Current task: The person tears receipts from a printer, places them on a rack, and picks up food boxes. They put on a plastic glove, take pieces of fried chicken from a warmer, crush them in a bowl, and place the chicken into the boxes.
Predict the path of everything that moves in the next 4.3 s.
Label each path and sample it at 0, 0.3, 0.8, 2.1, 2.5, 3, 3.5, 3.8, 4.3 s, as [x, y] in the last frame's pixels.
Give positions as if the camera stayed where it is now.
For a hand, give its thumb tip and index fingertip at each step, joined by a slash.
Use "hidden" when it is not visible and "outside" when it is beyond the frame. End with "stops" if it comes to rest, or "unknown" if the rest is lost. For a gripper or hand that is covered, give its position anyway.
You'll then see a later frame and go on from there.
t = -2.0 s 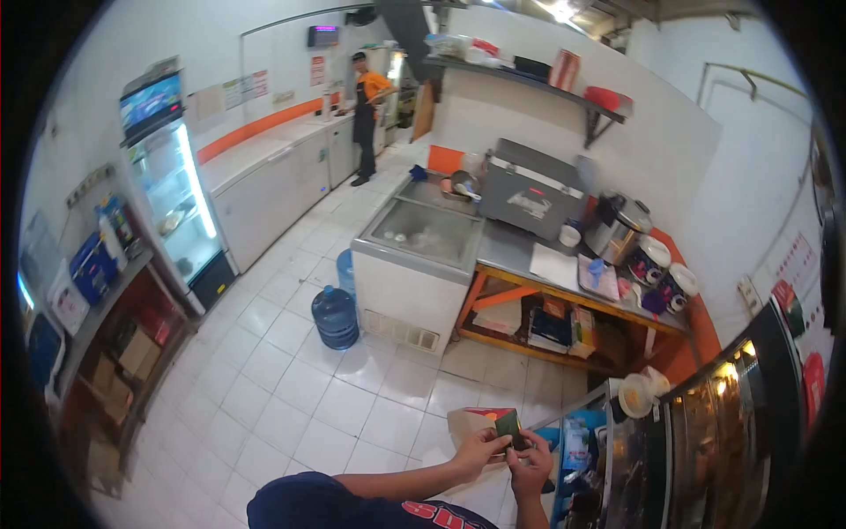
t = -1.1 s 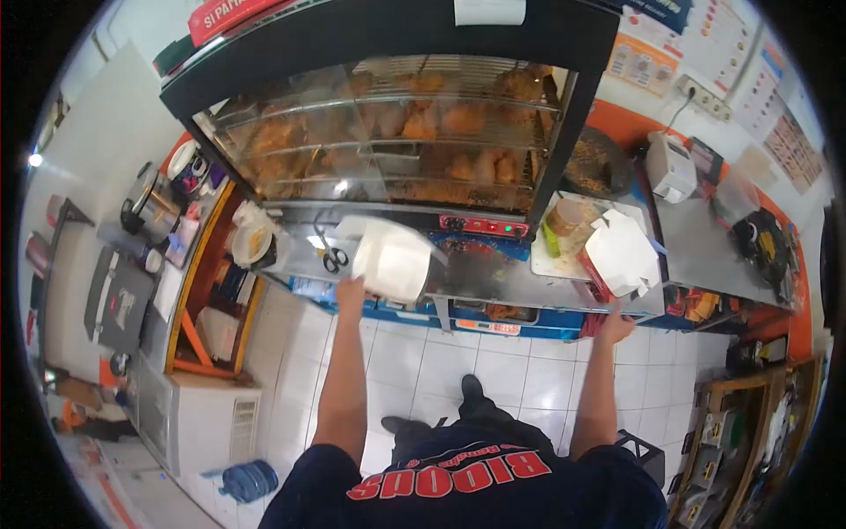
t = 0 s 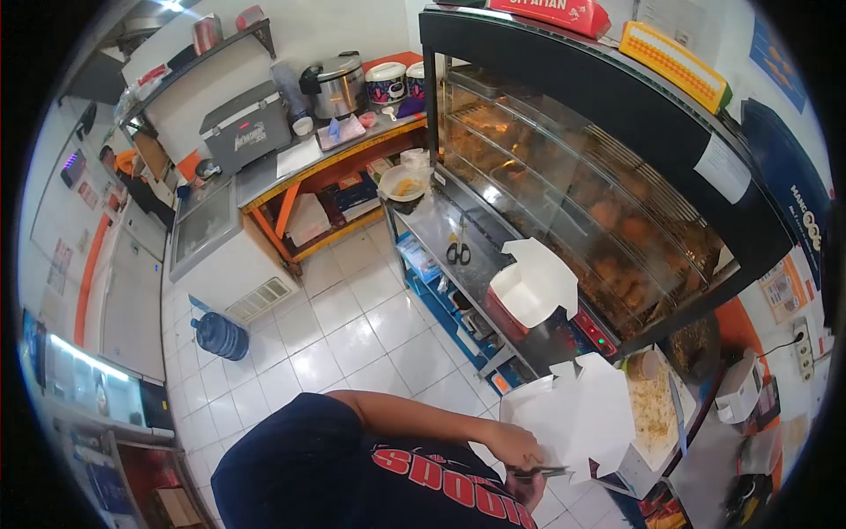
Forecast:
red and white takeaway box: [568, 423] [577, 404] [519, 421] [361, 391] [314, 359] [332, 363] [286, 365] [282, 359] [277, 363]
left hand: [528, 470]/[536, 468] [536, 450]/[530, 444] [463, 427]/[469, 428] [358, 401]/[369, 405] [317, 386]/[333, 381] [276, 365]/[259, 344] [292, 369]/[295, 371] [286, 350]/[287, 346] [285, 335]/[293, 331]
right hand: [541, 477]/[543, 454] [541, 458]/[547, 436] [529, 419]/[530, 403] [367, 392]/[364, 381] [356, 377]/[355, 361] [347, 369]/[359, 347] [389, 235]/[401, 215] [280, 178]/[287, 168] [281, 385]/[285, 364]

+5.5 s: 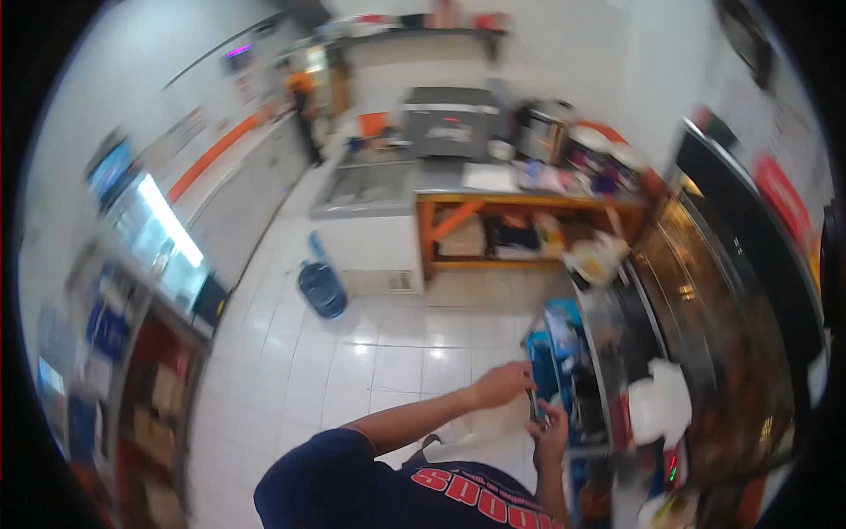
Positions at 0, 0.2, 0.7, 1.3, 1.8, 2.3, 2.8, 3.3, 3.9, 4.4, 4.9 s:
red and white takeaway box: [496, 421] [546, 425] [643, 478] [658, 481] stops
red and white takeaway box: hidden outside outside outside outside outside outside outside outside [669, 453] [593, 357]
left hand: [518, 383]/[532, 375] [550, 383]/[560, 382] [636, 462]/[632, 466] outside outside outside outside outside outside/[696, 528] [685, 473]/[688, 466] [582, 324]/[586, 315]
right hand: [532, 421]/[550, 408] [595, 455]/[598, 450] outside outside unknown

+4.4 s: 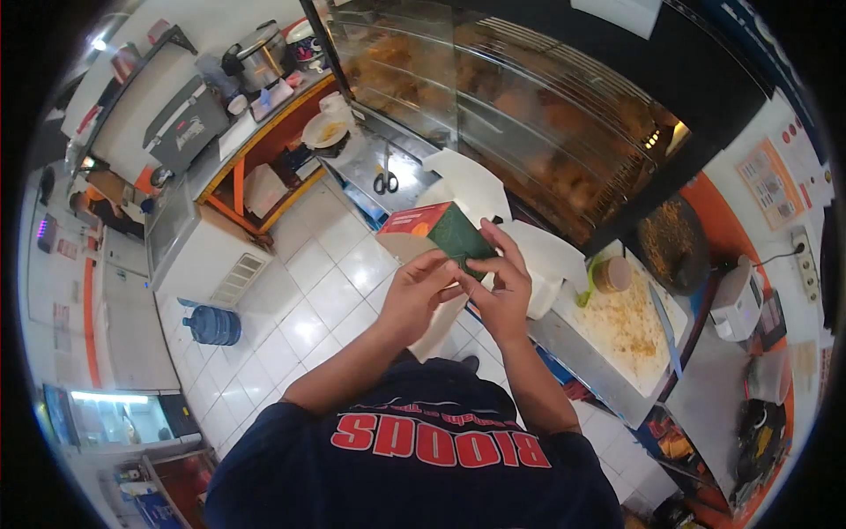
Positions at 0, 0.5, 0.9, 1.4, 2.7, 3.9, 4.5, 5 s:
red and white takeaway box: [436, 251] [304, 216] [311, 199] [397, 157] stops
black-handled scissors: [386, 175] [386, 175] [384, 167] [469, 304] [607, 304] hidden hidden hidden
left hand: [448, 270]/[449, 258] [274, 203]/[276, 193] [291, 195]/[296, 196] [363, 162]/[366, 168] [338, 171]/[334, 165] [272, 100]/[272, 96] [289, 133]/[294, 124] [285, 116]/[302, 104]
right hand: [458, 275]/[474, 265] [366, 204]/[378, 192] [363, 179]/[388, 167] [424, 307]/[458, 305] [602, 306]/[615, 302] [285, 91]/[293, 82] [273, 116]/[274, 113] [286, 125]/[291, 113]

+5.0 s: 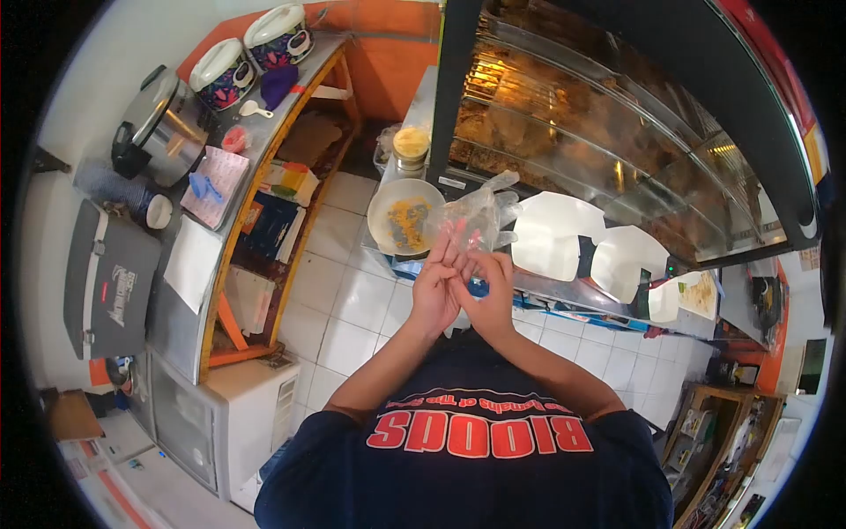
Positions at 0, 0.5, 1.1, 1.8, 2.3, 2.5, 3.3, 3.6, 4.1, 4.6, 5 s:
sliding glass warmer door: [595, 139] [595, 139] [595, 139] [618, 150] [688, 193] stops
fried chicken piece: hidden hidden hidden hidden hidden hidden [564, 95] [561, 95] [608, 119] [682, 206] [750, 307]
fried chicken piece: hidden hidden hidden hidden hidden hidden hidden hidden [585, 85] [623, 169] [727, 319]
left hand: [453, 263]/[450, 221] [429, 222]/[457, 219] [423, 197]/[452, 178] [543, 184]/[540, 148] [598, 149]/[598, 92] [601, 151]/[588, 88] [588, 118]/[572, 87] [583, 116]/[569, 81] [585, 135]/[615, 113] [659, 211]/[688, 201] [737, 316]/[750, 306]
right hand: [460, 278]/[473, 255] [459, 273]/[462, 270] [458, 285]/[459, 285] [557, 291]/[556, 281] [575, 303]/[576, 291] [582, 307]/[583, 296] [592, 324]/[594, 314] [590, 322]/[591, 312] [592, 329]/[591, 321] [650, 328]/[647, 321] [714, 336]/[714, 331]

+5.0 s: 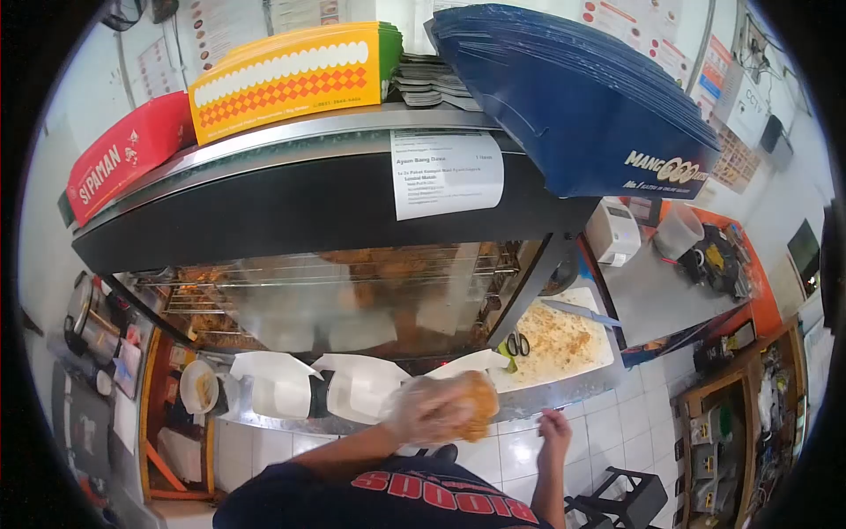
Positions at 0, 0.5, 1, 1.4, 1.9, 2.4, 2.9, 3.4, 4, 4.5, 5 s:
fried chicken piece: [476, 401] [593, 292] [560, 253] stops
fried chicken piece: [463, 423] [506, 313] [523, 259] [523, 253] [518, 261] stops
dark stone pestle: hidden [562, 263] [562, 263] [562, 253] [594, 210] [558, 236] [558, 231] [566, 226] [527, 238] [525, 249] [531, 253]
left hand: [460, 420]/[470, 402] [593, 303]/[601, 281] [541, 262]/[538, 236] [551, 252]/[545, 243] [568, 263]/[564, 247] [571, 314]/[569, 303] [573, 322]/[574, 310] [563, 334]/[565, 322] [566, 330]/[569, 318] [576, 343]/[581, 330] [540, 396]/[545, 376]
right hand: [542, 420]/[542, 413] [599, 397]/[600, 391] [595, 286]/[597, 276] [563, 258]/[570, 244] [602, 206]/[595, 205] [558, 236]/[560, 231] [555, 239]/[559, 233] [563, 227]/[566, 224] [525, 240]/[526, 237] [525, 246]/[525, 242] [528, 251]/[529, 243]

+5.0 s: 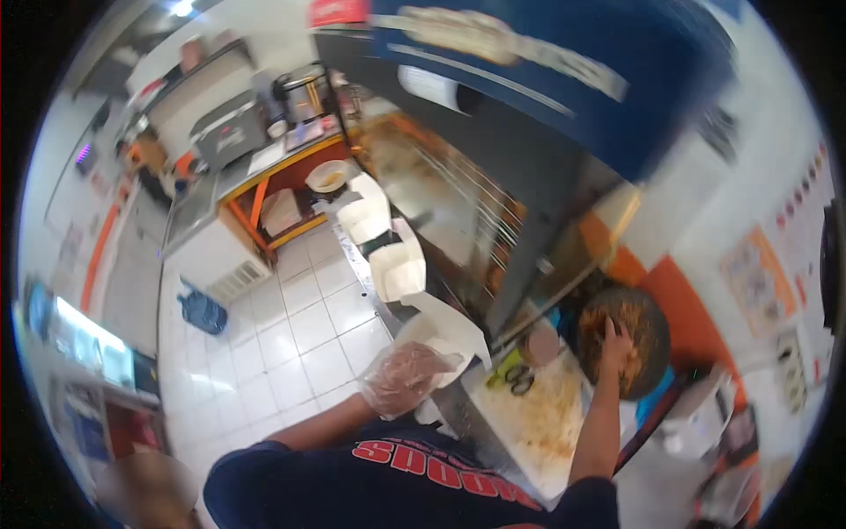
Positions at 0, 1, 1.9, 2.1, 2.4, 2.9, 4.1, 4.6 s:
fried chicken piece: hidden [379, 145] [465, 387] [576, 396] [651, 322] [636, 328] stops
dark stone pestle: [613, 328] [571, 413] [635, 449] [617, 462] [597, 476] [694, 353] [659, 323] [670, 322]
left hand: [430, 373]/[447, 362] [374, 140]/[373, 129] [460, 378]/[488, 374] [581, 397]/[574, 394] [654, 335]/[656, 321] [592, 386]/[602, 382] [507, 409]/[520, 410] [519, 412]/[537, 409]
right hand: [611, 320]/[622, 319] [589, 403]/[592, 410] [636, 466]/[631, 454] [621, 476]/[617, 468] [605, 487]/[595, 474] [686, 355]/[696, 350] [651, 320]/[660, 316] [659, 321]/[669, 316]

